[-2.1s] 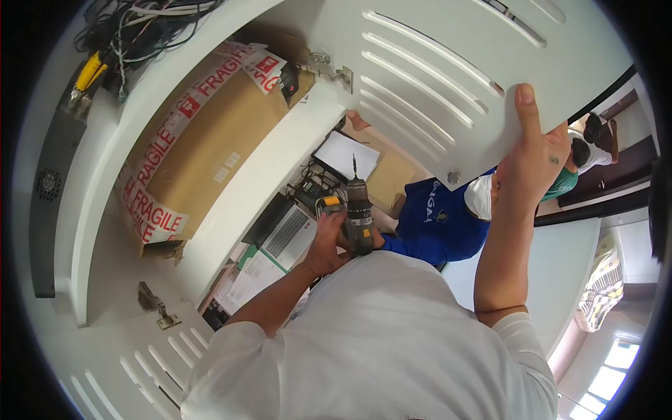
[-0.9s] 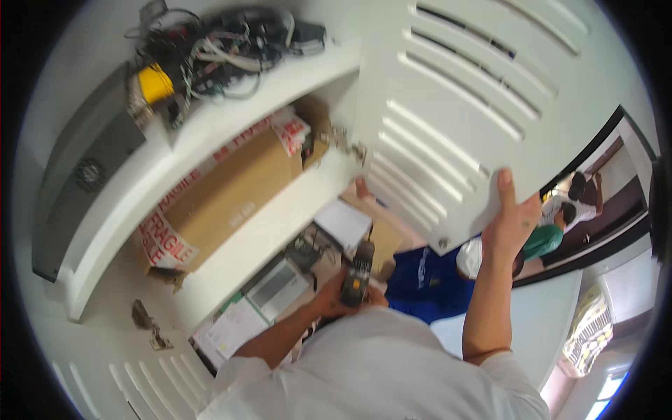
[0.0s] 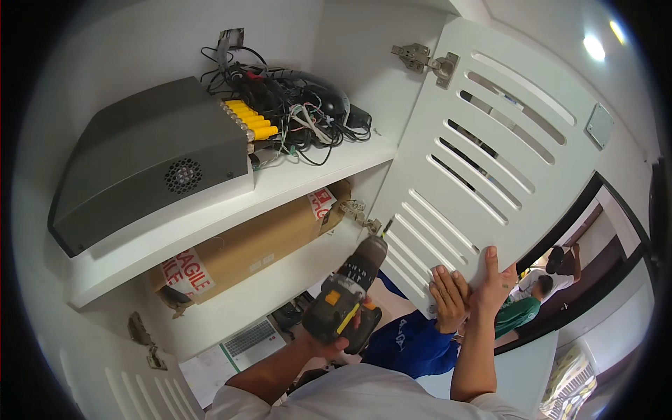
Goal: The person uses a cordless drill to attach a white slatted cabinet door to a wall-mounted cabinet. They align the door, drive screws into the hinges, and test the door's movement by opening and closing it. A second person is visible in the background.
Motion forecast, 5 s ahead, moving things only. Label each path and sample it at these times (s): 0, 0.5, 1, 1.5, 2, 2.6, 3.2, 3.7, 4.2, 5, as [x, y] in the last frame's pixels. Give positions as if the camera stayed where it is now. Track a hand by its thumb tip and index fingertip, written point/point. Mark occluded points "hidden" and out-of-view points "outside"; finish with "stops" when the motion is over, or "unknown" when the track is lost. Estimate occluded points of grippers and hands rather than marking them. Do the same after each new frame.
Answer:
grey and yellow cordless drill: [342, 297] [342, 235] [352, 160] [348, 118] [331, 103] [334, 103] [337, 95] [358, 82] [364, 83] [373, 83]
left hand: [346, 345]/[355, 293] [348, 301]/[359, 218] [370, 201]/[378, 147] [357, 146]/[374, 107] [348, 120]/[362, 95] [356, 123]/[356, 91] [349, 85]/[364, 82] [359, 47]/[387, 71] [366, 44]/[395, 73] [384, 43]/[400, 71]
right hand: [492, 248]/[494, 243] [494, 251]/[496, 246] [497, 250]/[498, 246] [506, 139]/[524, 115] [435, 72]/[436, 54] stops

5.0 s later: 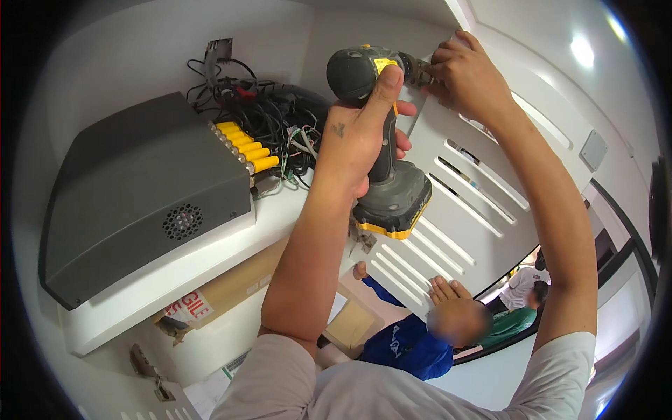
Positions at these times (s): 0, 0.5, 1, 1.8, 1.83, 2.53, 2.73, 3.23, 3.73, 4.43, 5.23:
grey and yellow cordless drill: [376, 105] [376, 99] [374, 100] [366, 93] [367, 93] [373, 92] [372, 91] [374, 93] [373, 91] [373, 90] [318, 288]
white slatted cabinet door: [485, 187] [483, 185] [481, 184] [476, 183] [475, 182] [473, 184] [474, 183] [474, 182] [474, 182] [473, 181] [457, 232]
left hand: [393, 66]/[401, 90] [413, 63]/[406, 93] [406, 60]/[401, 90] [399, 80]/[389, 81] [400, 81]/[388, 81] [411, 86]/[404, 97] [410, 85]/[403, 95] [415, 84]/[405, 97] [414, 83]/[405, 94] [414, 81]/[405, 89] [355, 311]/[314, 217]
right hand: [434, 87]/[432, 74] [432, 87]/[433, 75] [431, 85]/[432, 75] [431, 85]/[434, 76] [430, 85]/[433, 76] [429, 85]/[434, 76] [429, 85]/[433, 74] [428, 84]/[432, 75] [428, 85]/[431, 75] [430, 82]/[427, 61] [331, 261]/[331, 257]

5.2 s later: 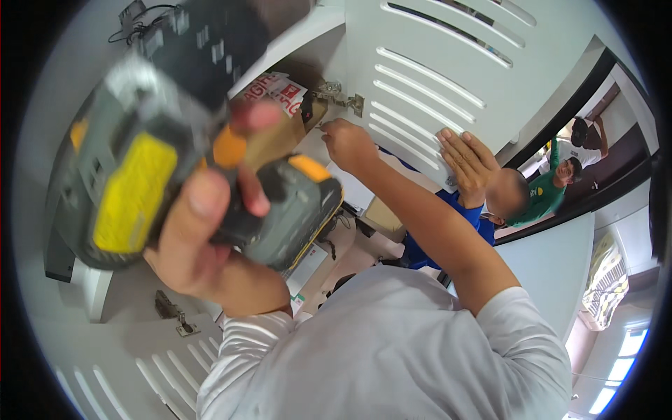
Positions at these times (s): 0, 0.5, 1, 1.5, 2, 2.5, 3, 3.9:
grey and yellow cordless drill: [173, 152] [246, 211] [245, 194] [244, 192] [242, 173] [299, 193] [319, 152] [314, 123]
white slatted cabinet door: [467, 68] [467, 68] [467, 68] [467, 68] [467, 68] [467, 68] [450, 71] [446, 76]
left hand: [185, 162]/[177, 83] [256, 247]/[235, 163] [256, 211]/[244, 160] [263, 208]/[235, 154] [264, 184]/[234, 141] [298, 229]/[316, 163] [321, 167]/[328, 140] [315, 129]/[318, 101]
right hand: [326, 138]/[325, 133] [327, 131]/[325, 130] [331, 139]/[329, 133] [319, 141]/[315, 136] [351, 141]/[349, 141] [504, 205]/[501, 207] [548, 148]/[533, 134] [509, 144]/[513, 128]

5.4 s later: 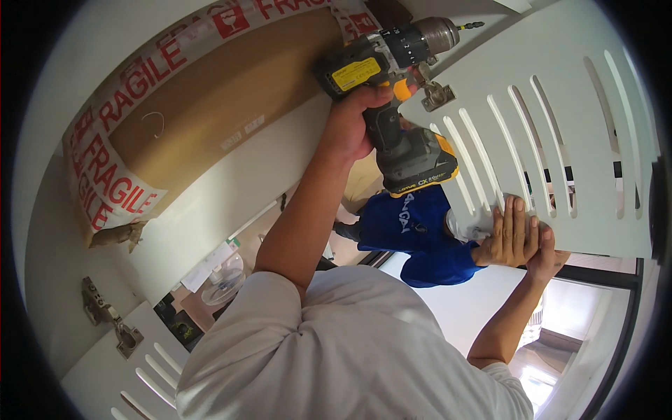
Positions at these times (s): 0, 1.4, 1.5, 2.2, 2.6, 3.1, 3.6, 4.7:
right hand: [548, 230]/[554, 210] [549, 226]/[566, 206] [551, 226]/[565, 208] [552, 222]/[563, 206] [546, 221]/[561, 206] [546, 224]/[558, 210] [563, 277]/[556, 221] [543, 230]/[545, 209]

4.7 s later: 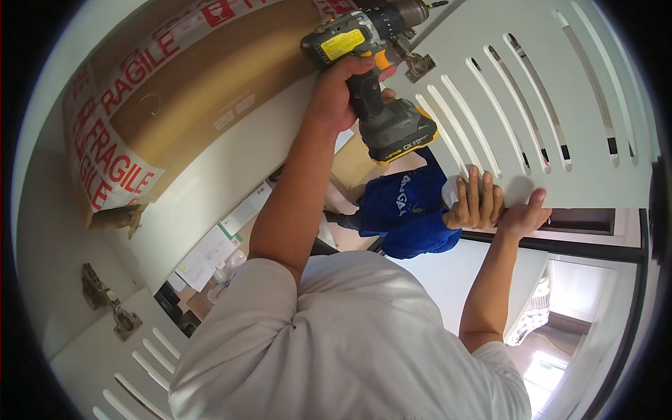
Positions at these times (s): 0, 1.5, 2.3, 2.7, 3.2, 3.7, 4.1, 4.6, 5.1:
grey and yellow cordless drill: [357, 55] [301, 143] [308, 169] [307, 167] [300, 160] [305, 114] [321, 88] [310, 77] [307, 88]
white slatted cabinet door: [530, 100] [550, 97] stops
small dark screw: hidden hidden [422, 113] [414, 115] [398, 88] hidden hidden hidden hidden
left hand: [367, 60]/[372, 36] [313, 166]/[319, 125] [314, 197]/[325, 153] [312, 195]/[320, 151] [313, 186]/[316, 147] [329, 129]/[328, 105] [341, 107]/[341, 91] [326, 99]/[327, 84] [327, 105]/[329, 84]
right hand: [541, 193]/[541, 174] [425, 204]/[415, 187] [428, 117]/[422, 101] [422, 113]/[413, 103] [410, 87]/[400, 79] [383, 39]/[372, 36] [388, 33]/[376, 33] [387, 38]/[377, 32] [391, 87]/[392, 78]

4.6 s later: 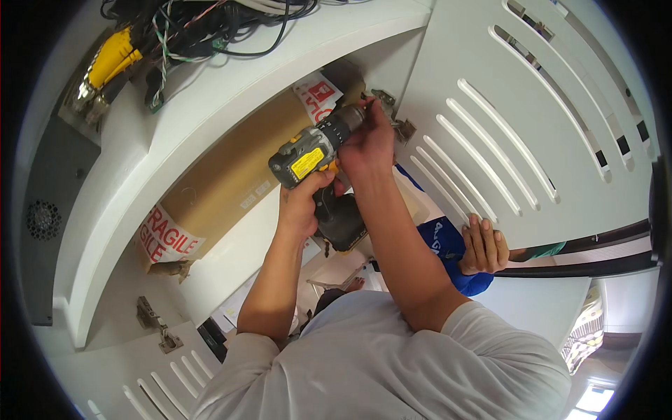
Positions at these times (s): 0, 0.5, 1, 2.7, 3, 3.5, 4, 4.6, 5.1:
grey and yellow cordless drill: [313, 157] [311, 167] [299, 192] [291, 194] [289, 194] [291, 194] [291, 189] stops
left hand: [328, 175]/[329, 160] [328, 181]/[330, 161] [320, 204]/[314, 177] [311, 202]/[303, 175] [309, 203]/[302, 176] [311, 203]/[303, 174] [310, 200]/[304, 174] [313, 199]/[310, 174] [315, 200]/[311, 176]
right hand: [379, 103]/[367, 100] [384, 153]/[385, 144] [383, 113]/[381, 101] [356, 140]/[360, 141] [355, 134]/[358, 135] [356, 127]/[357, 127] [359, 129]/[361, 125] [349, 126]/[357, 127] [352, 128]/[351, 121]

